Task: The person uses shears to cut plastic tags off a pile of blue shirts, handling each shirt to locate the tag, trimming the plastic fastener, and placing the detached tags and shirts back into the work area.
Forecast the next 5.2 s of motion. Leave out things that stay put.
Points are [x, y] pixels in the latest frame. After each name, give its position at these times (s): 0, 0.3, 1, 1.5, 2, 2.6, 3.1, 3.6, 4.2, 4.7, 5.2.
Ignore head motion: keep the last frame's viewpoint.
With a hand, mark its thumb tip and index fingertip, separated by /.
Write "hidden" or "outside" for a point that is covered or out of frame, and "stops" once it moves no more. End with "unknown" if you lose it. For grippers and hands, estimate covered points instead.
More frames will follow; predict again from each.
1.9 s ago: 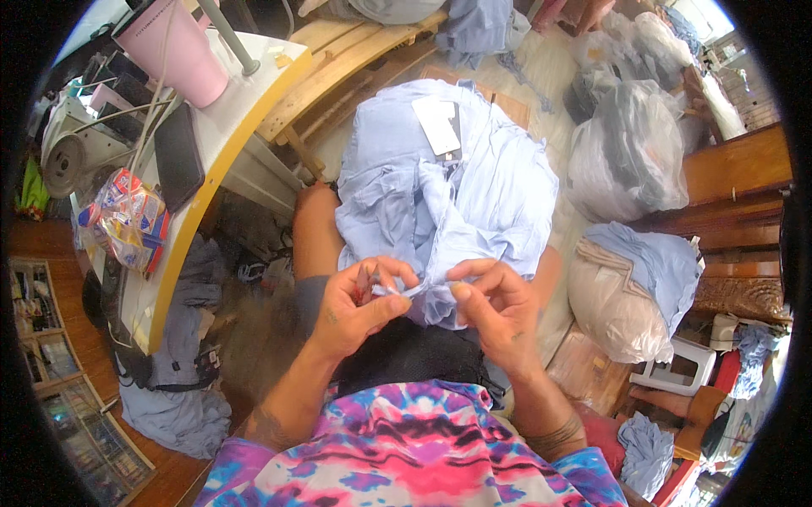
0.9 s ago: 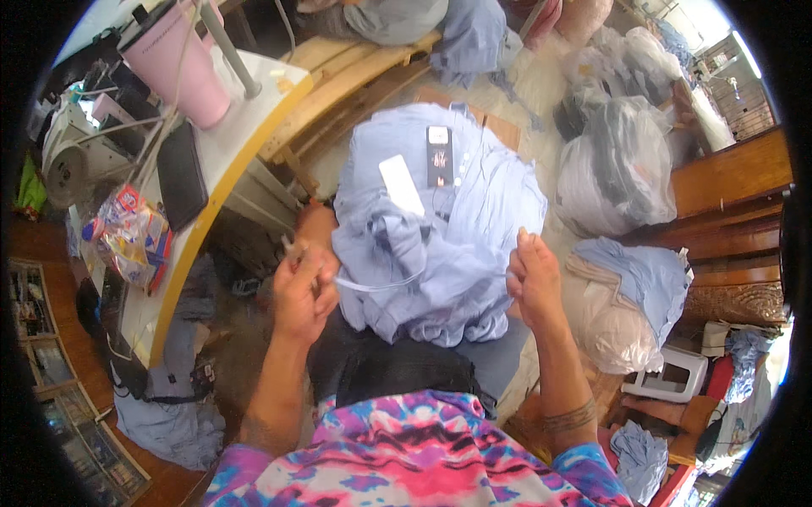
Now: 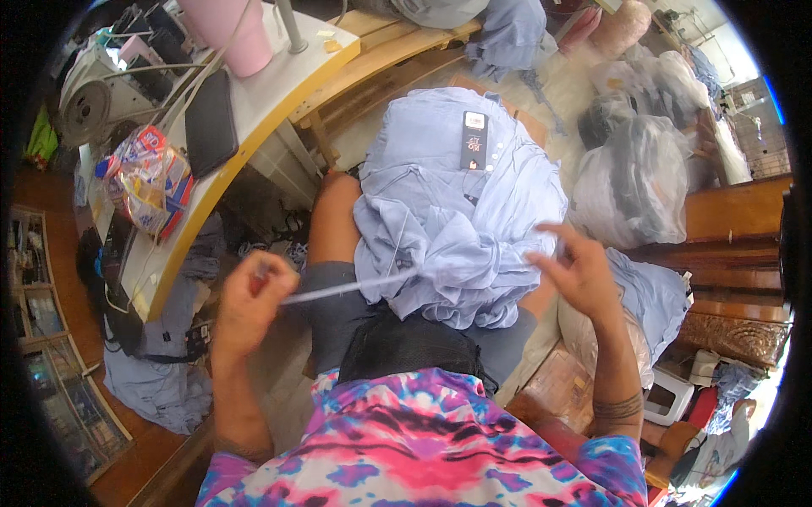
red-handled thread snips: [259, 276] [322, 314] [386, 315] [361, 339] [332, 312] [285, 322] [275, 334] [229, 341] hidden hidden [325, 245]
thin blue fabric strip: [353, 286] [412, 301] [425, 302] [408, 317] [404, 274] [401, 240] [412, 239] [339, 298] [313, 292] [326, 268] [375, 219]
left hand: [293, 279]/[290, 279] [339, 322]/[325, 311] [395, 323]/[387, 314] [393, 339]/[379, 338] [349, 310]/[342, 322] [308, 322]/[309, 331] [291, 330]/[294, 341] [252, 332]/[257, 343] [252, 325]/[250, 319] [251, 278]/[256, 273] [337, 243]/[334, 231]
right hand: [538, 253]/[547, 244] [507, 308]/[518, 287] [463, 304]/[470, 298] [431, 287]/[454, 296] [459, 212]/[489, 229] [525, 88]/[553, 114] [571, 81]/[580, 97] [631, 83]/[638, 98] [535, 143]/[559, 158] [393, 190]/[381, 151] [434, 185]/[438, 181]

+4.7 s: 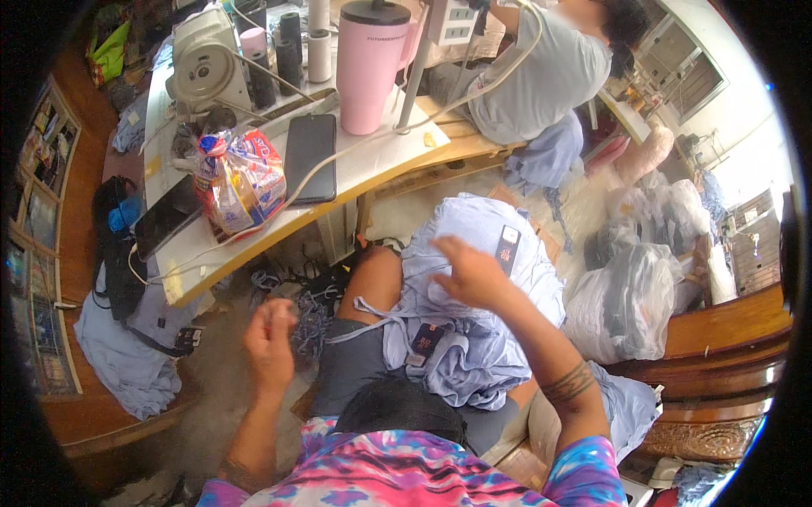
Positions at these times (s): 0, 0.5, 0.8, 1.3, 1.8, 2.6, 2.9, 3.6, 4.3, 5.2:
red-handled thread snips: hidden [357, 304] [276, 309] [411, 304] [445, 263] [450, 321] [451, 339] [444, 338] [439, 342] [428, 338]
light blue shirt with tag: [457, 345] [456, 345] [464, 347] [459, 353] [472, 334] [465, 343] [486, 332] [483, 334] [473, 336] [462, 326]
thin blue fabric strip: [362, 323] [412, 295] [381, 306] [440, 302] [352, 289] [390, 300] [398, 301] [392, 305] [385, 305] [377, 301]
left hand: [291, 310]/[295, 307] [369, 305]/[369, 294] [299, 311]/[298, 304] [428, 312]/[420, 309] [468, 264]/[459, 261] [415, 336]/[417, 328] [483, 351]/[484, 339] [462, 341]/[469, 346] [465, 349]/[469, 356] [461, 345]/[461, 345]
right hand: [435, 276]/[434, 242] [468, 280]/[470, 277] [495, 284]/[488, 286] [466, 297]/[471, 287] [512, 272]/[511, 270] [497, 349]/[494, 346] [482, 366]/[495, 352] [475, 365]/[488, 349] [484, 350]/[478, 349] [487, 335]/[476, 342]

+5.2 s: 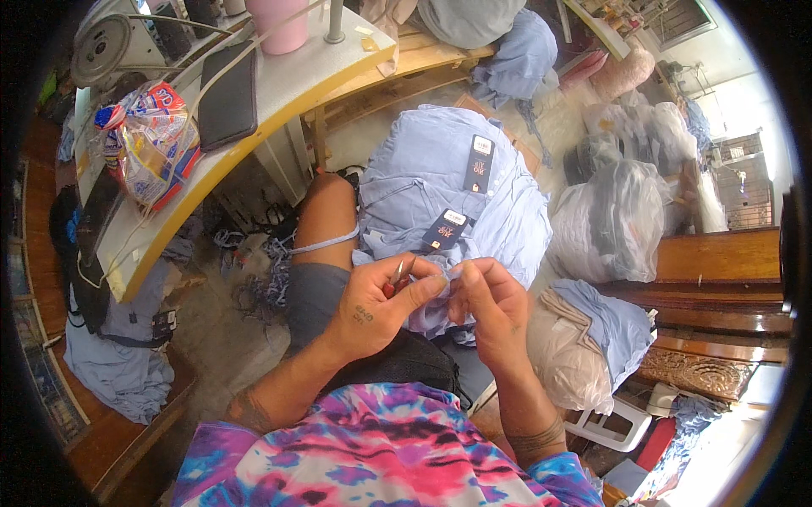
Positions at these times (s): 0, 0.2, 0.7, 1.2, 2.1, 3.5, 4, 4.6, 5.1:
red-handled thread snips: [396, 280] [400, 284] [401, 307] [405, 305] hidden [274, 263] [244, 248] [503, 126] [605, 90]
light blue shirt with tag: [438, 260] [440, 260] [448, 267] [443, 260] [461, 281] [428, 252] [439, 262] [527, 289] [574, 326]
thin blue fabric strip: [327, 242] [329, 244] [326, 248] [326, 243] [360, 232] [320, 243] hidden hidden hidden
left hand: [437, 285]/[438, 284] [441, 291]/[440, 291] [440, 304]/[439, 310] [431, 301]/[422, 312] [358, 230]/[364, 243] [287, 259]/[282, 256] [257, 252]/[246, 236] [542, 144]/[525, 140] [643, 132]/[609, 124]
right hand: [469, 270]/[457, 279] [463, 282]/[459, 287] [463, 291]/[467, 298] [462, 286]/[466, 290] [526, 222]/[522, 233] [450, 290]/[460, 280] [507, 330]/[523, 316] [568, 318]/[584, 314] [635, 339]/[609, 338]

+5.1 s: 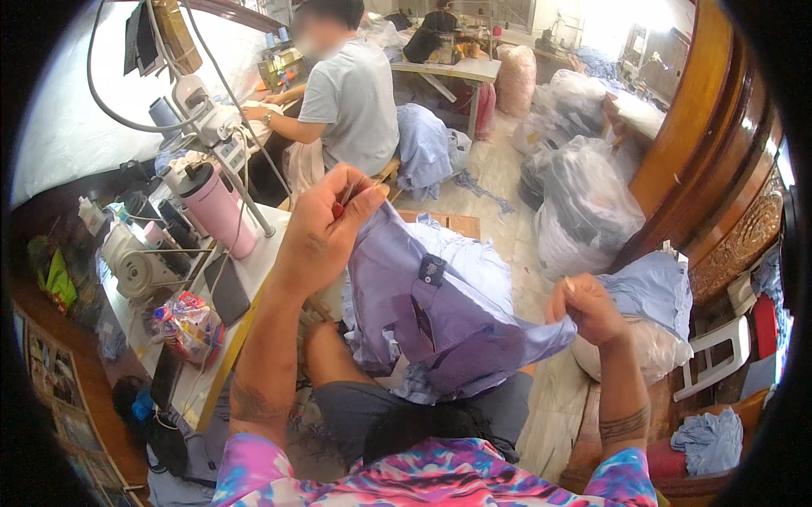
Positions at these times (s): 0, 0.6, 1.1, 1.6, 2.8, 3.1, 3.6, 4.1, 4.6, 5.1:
red-handled thread snips: [345, 198] [377, 275] [361, 109] hidden hidden [365, 300] [369, 328] [374, 363] hidden hidden
light blue shirt with tag: [438, 317] [470, 307] [474, 217] [443, 230] [318, 230] stops
light blue shirt with tag: [463, 253] [463, 253] [463, 253] [463, 253] [463, 253] [407, 265] [438, 296] [431, 277] [425, 266] [438, 285]
left hand: [378, 194]/[370, 204] [389, 279]/[387, 260] [390, 117]/[380, 126] [387, 314]/[392, 307] [346, 360]/[345, 368] [378, 306]/[369, 302] [348, 240]/[338, 240] [393, 376]/[380, 368] [375, 331]/[367, 325] [392, 288]/[381, 267]
right hand: [554, 292]/[542, 307] [562, 239]/[555, 266] [623, 145]/[593, 149] [446, 207]/[430, 185] [438, 250]/[449, 242] [445, 341]/[462, 327] [551, 190]/[538, 192] [534, 245]/[542, 257] [514, 317]/[522, 314] [472, 321]/[474, 300]

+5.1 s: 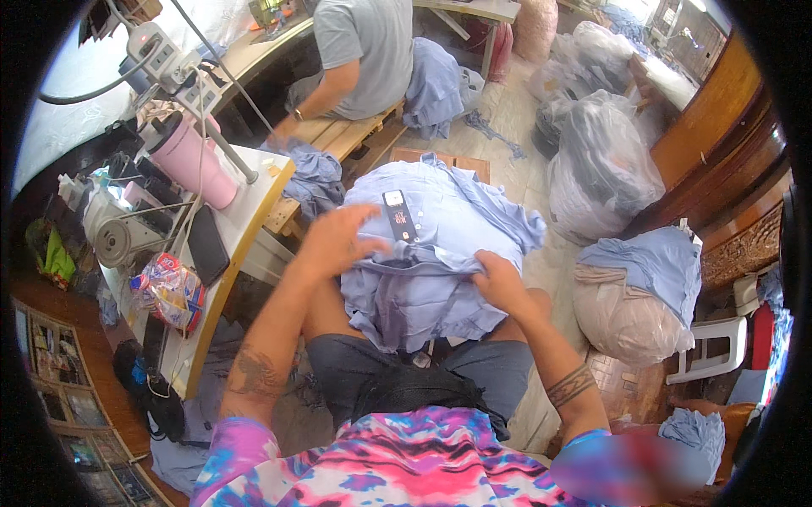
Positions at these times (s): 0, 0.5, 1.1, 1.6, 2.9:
light blue shirt with tag: [429, 247] [438, 263] [397, 117] [424, 253] [381, 250]
left hand: [378, 241]/[367, 216] [369, 236]/[351, 218] [265, 26]/[257, 17] [376, 341]/[369, 326] [382, 378]/[380, 370]
right hand: [468, 279]/[472, 255] [493, 159]/[489, 150] outside [518, 301]/[516, 298] [493, 133]/[482, 126]

